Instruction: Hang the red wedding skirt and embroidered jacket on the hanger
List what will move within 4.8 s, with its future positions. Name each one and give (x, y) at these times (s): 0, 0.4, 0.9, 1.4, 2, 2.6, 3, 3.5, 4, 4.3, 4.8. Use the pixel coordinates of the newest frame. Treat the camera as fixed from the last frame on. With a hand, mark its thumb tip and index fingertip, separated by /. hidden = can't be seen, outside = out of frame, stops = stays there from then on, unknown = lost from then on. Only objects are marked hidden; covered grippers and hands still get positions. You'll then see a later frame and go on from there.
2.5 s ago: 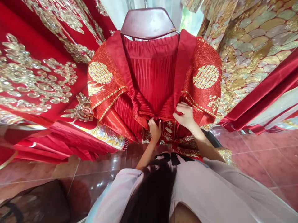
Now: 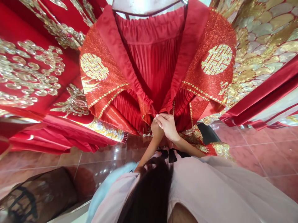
left hand: (160, 121)/(162, 124) (157, 117)/(158, 119) (157, 119)/(158, 120) (155, 123)/(157, 121) (152, 115)/(157, 121) (152, 119)/(154, 118) (156, 110)/(155, 113) (154, 113)/(146, 116) (145, 115)/(139, 115) (129, 118)/(127, 115) (144, 141)/(146, 117)
right hand: (157, 116)/(160, 124) (155, 112)/(156, 119) (153, 108)/(154, 112) (156, 121)/(157, 124) (157, 107)/(160, 110) (156, 113)/(155, 119) (156, 118)/(157, 124) (155, 120)/(153, 123) (152, 121)/(150, 124) (153, 122)/(152, 125) (156, 120)/(154, 122)

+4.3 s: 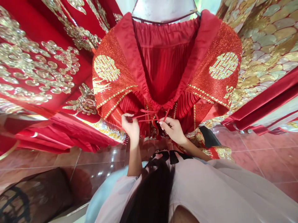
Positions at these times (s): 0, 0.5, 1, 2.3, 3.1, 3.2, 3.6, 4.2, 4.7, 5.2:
red pleated wedding skirt: (164, 87) (164, 83) (163, 85) (165, 87) (161, 92) (161, 92) (161, 96) (161, 94) (162, 92) (165, 90)
left hand: (134, 118)/(132, 116) (150, 142)/(154, 117) (164, 116)/(161, 120) (160, 88)/(161, 90) (145, 73)/(137, 74) (139, 76)/(137, 78) (167, 53)/(155, 63) (159, 68)/(157, 72) (152, 65)/(148, 70) (150, 59)/(146, 72)
right hand: (160, 123)/(157, 126) (163, 121)/(160, 123) (171, 115)/(170, 111) (172, 80)/(173, 84) (194, 78)/(198, 80) (188, 84)/(188, 82) (174, 47)/(165, 50) (163, 62)/(155, 61) (179, 60)/(180, 63) (183, 61)/(187, 64)

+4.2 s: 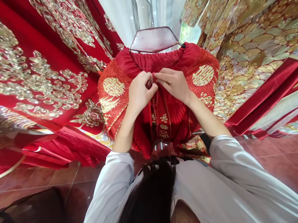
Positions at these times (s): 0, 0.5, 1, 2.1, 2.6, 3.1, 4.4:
red pleated wedding skirt: (158, 104) (160, 103) (162, 102) (164, 100) (165, 103) (187, 88) (187, 88)
red jacket with gold embroidery: (193, 149) (193, 149) (193, 149) (193, 149) (193, 149) (202, 157) (183, 143)
left hand: (155, 84)/(153, 87) (148, 82)/(145, 86) (146, 78)/(143, 87) (109, 50)/(99, 70) unknown
right hand: (158, 79)/(151, 78) (171, 76)/(172, 78) (174, 78)/(178, 80) (206, 48)/(213, 59) (200, 40)/(217, 52) (198, 135)/(196, 130) (181, 133)/(183, 130)

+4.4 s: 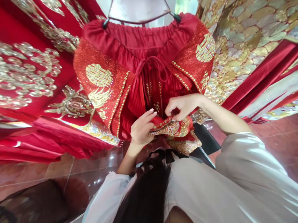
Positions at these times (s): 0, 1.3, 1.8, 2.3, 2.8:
red jacket with gold embroidery: (175, 131) (101, 115) (119, 105) (119, 100) (119, 102)
right hand: (171, 121)/(174, 119) (83, 51)/(101, 59) (115, 63)/(121, 73) (132, 67)/(140, 78) (150, 25)/(151, 39)

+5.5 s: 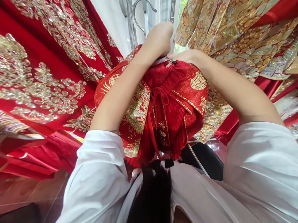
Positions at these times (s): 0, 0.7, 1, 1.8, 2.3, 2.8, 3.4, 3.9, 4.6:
red jacket with gold embroidery: hidden (131, 102) (130, 98) (139, 96) (148, 101) (152, 106) (150, 101) (153, 101) (150, 109)

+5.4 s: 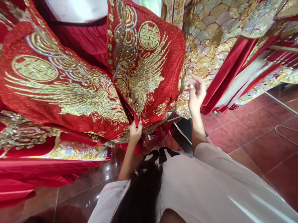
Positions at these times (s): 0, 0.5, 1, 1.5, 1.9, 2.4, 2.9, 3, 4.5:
red jacket with gold embroidery: (114, 87) (117, 88) (124, 87) (132, 88) (129, 84) (128, 86) stops
left hand: (141, 121)/(140, 125) (137, 120)/(137, 123) (131, 125)/(121, 125) (141, 138)/(141, 138) (134, 131)/(134, 131) (130, 138)/(130, 139) (142, 135)/(140, 136) stops

